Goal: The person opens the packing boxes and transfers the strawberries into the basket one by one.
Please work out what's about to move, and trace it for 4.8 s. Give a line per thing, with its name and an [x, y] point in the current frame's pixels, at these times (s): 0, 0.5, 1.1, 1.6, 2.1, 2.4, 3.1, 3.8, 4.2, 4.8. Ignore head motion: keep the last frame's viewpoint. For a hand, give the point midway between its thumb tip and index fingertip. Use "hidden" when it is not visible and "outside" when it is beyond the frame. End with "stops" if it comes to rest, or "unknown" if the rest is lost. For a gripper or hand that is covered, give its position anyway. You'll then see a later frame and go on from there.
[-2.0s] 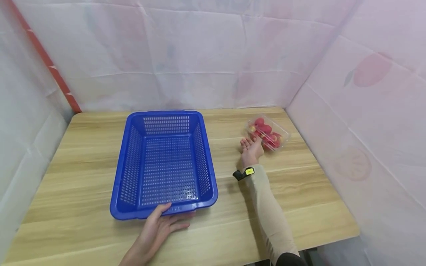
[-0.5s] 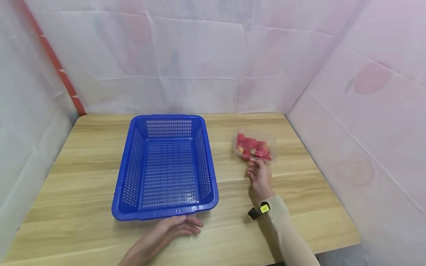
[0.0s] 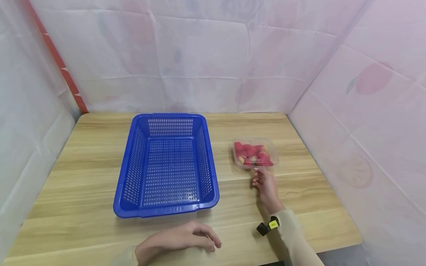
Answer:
left hand: [223, 248] [255, 228] [250, 190] [248, 177] [245, 171] stops
right hand: [264, 171] [263, 171] [249, 173] [247, 172] [247, 172] [247, 173] [247, 175] [247, 172] stops

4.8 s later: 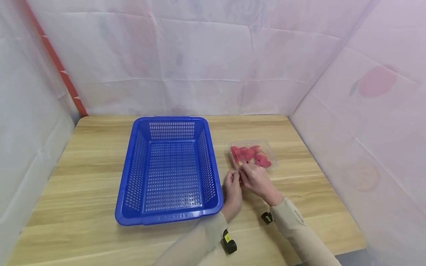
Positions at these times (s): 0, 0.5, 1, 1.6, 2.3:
left hand: [247, 174] [247, 174] [248, 176] [250, 178] [253, 185]
right hand: [248, 173] [248, 172] [252, 167] [253, 142] [243, 119]

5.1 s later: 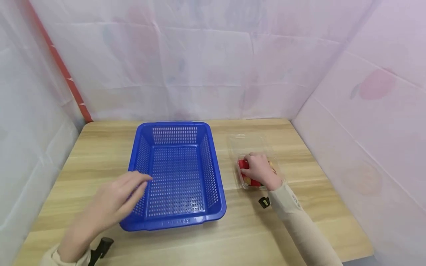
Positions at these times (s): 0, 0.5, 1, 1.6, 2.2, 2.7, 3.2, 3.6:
red strawberry: [242, 163] [242, 163] [243, 163] [243, 162] [243, 162] [243, 160] [230, 147] [210, 139]
left hand: [154, 187] [136, 164] stops
right hand: [250, 167] [250, 167] [249, 165] [250, 163] [250, 164] [249, 163] [236, 150] [215, 141]

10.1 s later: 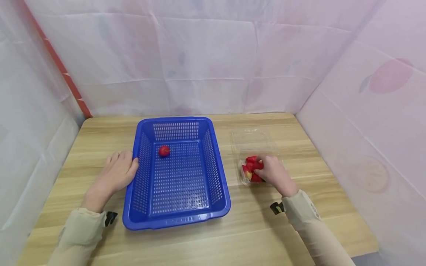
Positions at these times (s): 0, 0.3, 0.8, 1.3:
red strawberry: [258, 166] [259, 165] [257, 160] [246, 153]
right hand: [264, 168] [266, 167] [263, 162] [252, 155]

